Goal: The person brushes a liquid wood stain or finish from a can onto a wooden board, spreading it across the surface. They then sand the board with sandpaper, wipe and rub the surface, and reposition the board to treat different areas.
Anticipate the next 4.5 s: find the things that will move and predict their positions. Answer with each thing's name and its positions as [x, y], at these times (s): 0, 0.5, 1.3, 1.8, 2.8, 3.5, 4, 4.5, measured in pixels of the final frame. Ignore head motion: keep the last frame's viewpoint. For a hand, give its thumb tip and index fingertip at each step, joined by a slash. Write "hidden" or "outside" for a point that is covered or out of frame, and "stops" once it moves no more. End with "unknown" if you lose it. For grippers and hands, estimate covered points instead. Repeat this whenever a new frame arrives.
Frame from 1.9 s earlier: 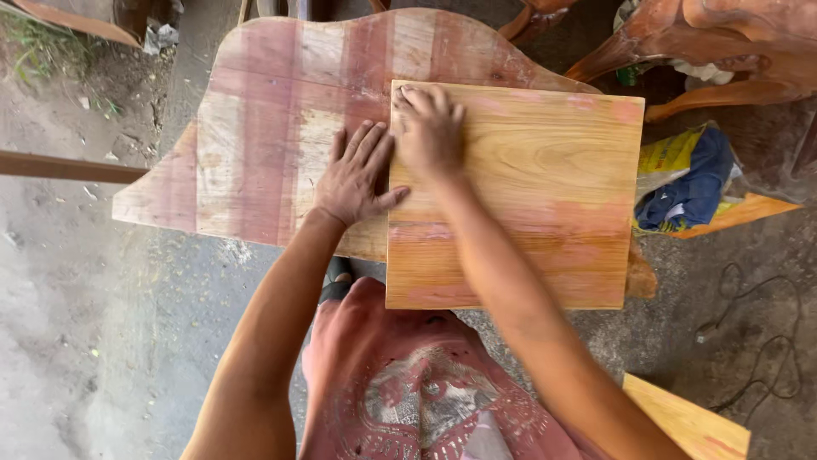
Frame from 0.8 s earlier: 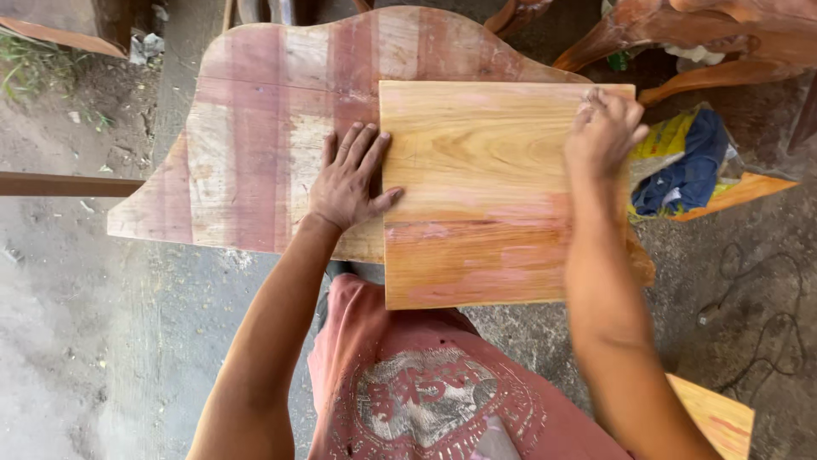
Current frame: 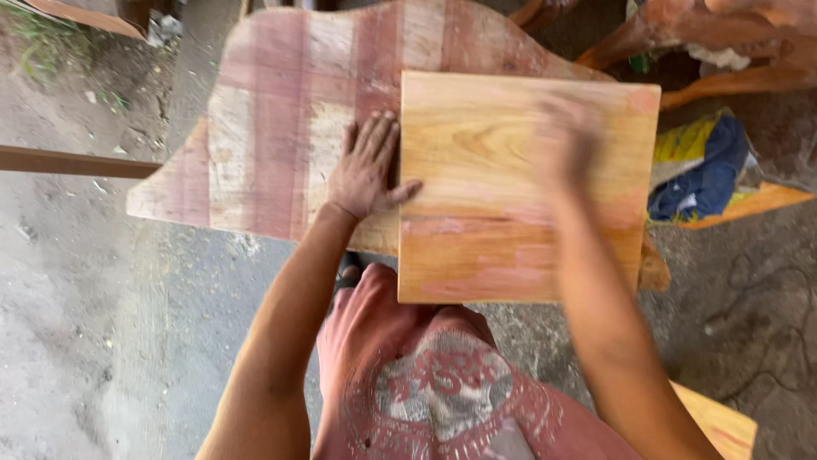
folded piece of sandpaper: hidden hidden hidden [605, 111] [677, 122] [459, 95] [405, 97] [430, 110]
left hand: [419, 180]/[390, 118] [418, 183]/[391, 122] [414, 184]/[406, 128] [414, 187]/[406, 130] [415, 185]/[407, 128] [414, 185]/[386, 125] [416, 183]/[390, 123] [417, 181]/[391, 120]
right hand: [545, 115]/[549, 96] [589, 110]/[594, 93] [595, 105]/[591, 94] [613, 110]/[621, 98] [645, 119]/[645, 110] [467, 100]/[474, 85] [435, 114]/[427, 92] [447, 133]/[440, 119]

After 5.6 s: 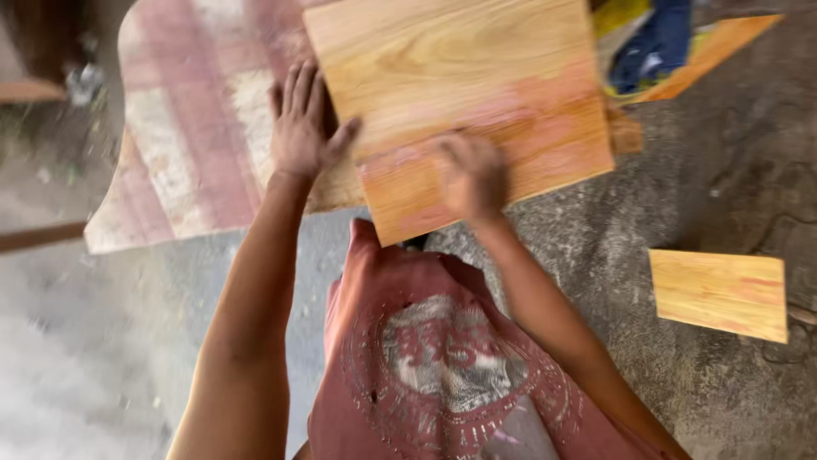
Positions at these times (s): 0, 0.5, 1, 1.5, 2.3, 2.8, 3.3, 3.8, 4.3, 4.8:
rectangular wooden board with pink patches: [466, 96] [454, 98] [395, 123] [372, 126] [386, 122] [374, 120] [372, 116] [376, 118] stops
folded piece of sandpaper: hidden [590, 173] [546, 198] [485, 29] [382, 175] [259, 139] [267, 172] [305, 190] [367, 206] [362, 204]
left hand: [357, 117]/[315, 66] [397, 229]/[416, 192] [310, 203]/[289, 154] [345, 194]/[315, 181] [423, 179]/[402, 153] [303, 155]/[275, 138] [304, 188]/[276, 168] [332, 194]/[295, 188] [372, 213]/[335, 195] [362, 212]/[344, 191]
right hand: [449, 165]/[441, 149] [579, 165]/[568, 155] [535, 206]/[539, 193] [485, 62]/[476, 48] [450, 127]/[439, 96] [436, 122]/[418, 72] stops

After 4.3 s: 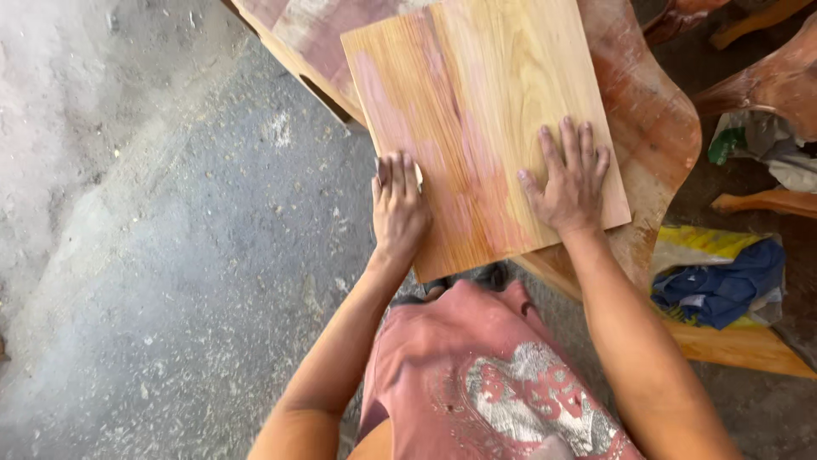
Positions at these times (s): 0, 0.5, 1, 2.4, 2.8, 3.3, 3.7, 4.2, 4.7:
folded piece of sandpaper: [410, 174] [407, 171] [357, 103] [352, 60] [363, 112] [360, 91] [391, 190] [397, 163] [415, 286]
left hand: [407, 182]/[399, 142] [401, 176]/[406, 148] [381, 111]/[367, 98] [383, 108]/[383, 81] [374, 134]/[389, 109] [381, 123]/[384, 103] [389, 202]/[402, 181] [410, 187]/[413, 161] [412, 285]/[416, 264]

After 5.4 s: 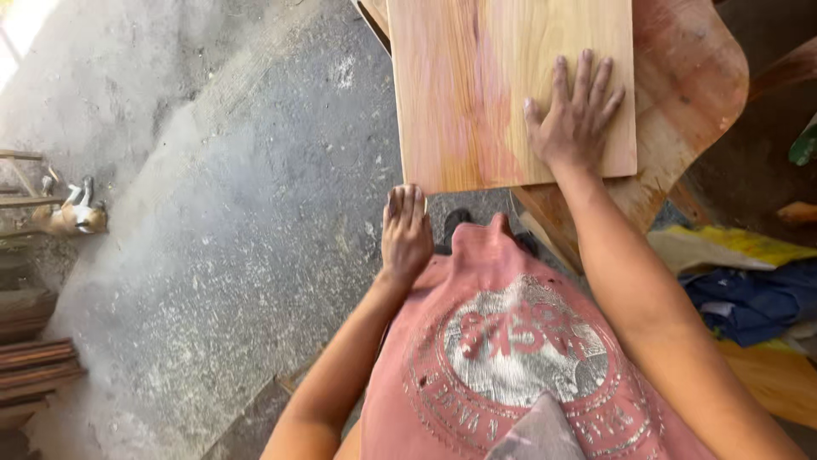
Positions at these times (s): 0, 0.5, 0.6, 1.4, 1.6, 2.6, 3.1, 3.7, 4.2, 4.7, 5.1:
rectangular wooden board with pink patches: [513, 57] [544, 52] [546, 48] [545, 37] [541, 34] [535, 45] [550, 44] [587, 68] [579, 109] [578, 100] [581, 86]
folded piece of sandpaper: [412, 199] [388, 128] [398, 122] [431, 67] [412, 138] [414, 144] [433, 164] [491, 200] [508, 237] [561, 131] [564, 146]
left hand: [425, 197]/[419, 171] [408, 142]/[403, 124] [414, 143]/[411, 124] [437, 103]/[433, 79] [431, 137]/[431, 113] [413, 160]/[418, 146] [440, 164]/[455, 174] [484, 210]/[486, 197] [482, 30]/[467, 10] [479, 25]/[466, 29] [472, 25]/[456, 30]
right hand: [530, 104]/[566, 58] [537, 91]/[590, 46] [533, 97]/[583, 49] [531, 118]/[577, 66] [531, 123]/[577, 70] [535, 122]/[587, 67] [566, 144]/[593, 91] [471, 209]/[492, 181] [503, 231]/[519, 220] [528, 103]/[551, 82] [513, 121]/[526, 89]

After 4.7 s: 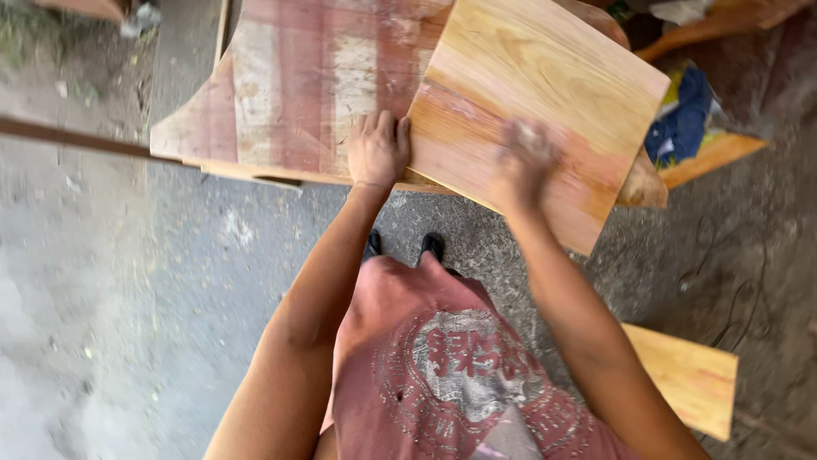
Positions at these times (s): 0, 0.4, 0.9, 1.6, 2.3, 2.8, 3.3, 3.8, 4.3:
folded piece of sandpaper: [530, 138] [546, 146] [509, 117] [506, 118] [468, 94] [474, 97] [438, 73] [482, 108] [505, 152]
right hand: [484, 138]/[488, 113] [487, 159]/[479, 132] [466, 138]/[457, 117] [454, 139]/[442, 114] [435, 126]/[422, 104] [434, 122]/[421, 101] [429, 116]/[415, 90] [450, 140]/[439, 111] [469, 180]/[461, 157]

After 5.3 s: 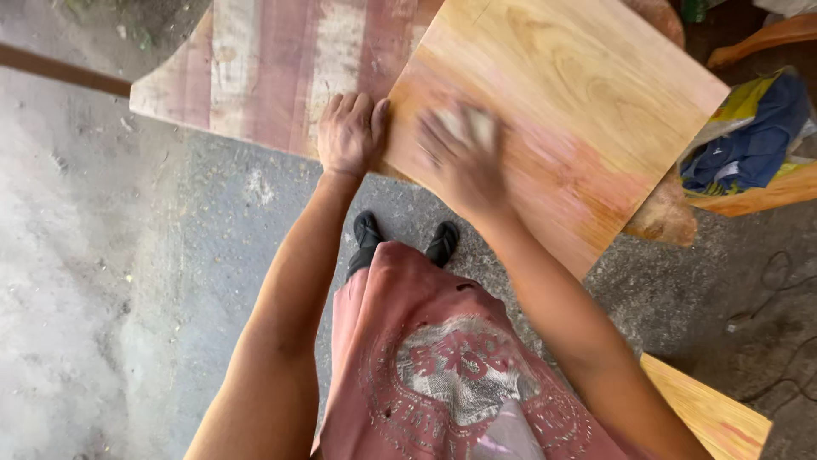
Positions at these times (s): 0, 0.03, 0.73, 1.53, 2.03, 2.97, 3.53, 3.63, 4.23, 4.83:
rectangular wooden board with pink patches: [551, 112] [550, 109] [549, 99] [553, 112] [551, 142] [549, 147] [551, 142] [553, 141] [549, 137] [549, 134]
folded piece of sandpaper: [468, 129] [494, 145] [525, 73] [620, 211] [620, 255] hidden hidden hidden hidden hidden
left hand: [383, 100]/[369, 114] [384, 100]/[369, 114] [386, 100]/[372, 116] [393, 108]/[371, 120] [417, 203]/[415, 168] [405, 227]/[438, 176] [404, 224]/[437, 174] [405, 225]/[438, 174] stops
right hand: [450, 167]/[444, 137] [472, 173]/[463, 145] [497, 112]/[495, 82] [575, 201]/[587, 173] [579, 229]/[598, 219] [565, 214]/[596, 210] [525, 197]/[550, 187] [579, 207]/[599, 200] [583, 197]/[600, 185] [592, 180]/[612, 167]

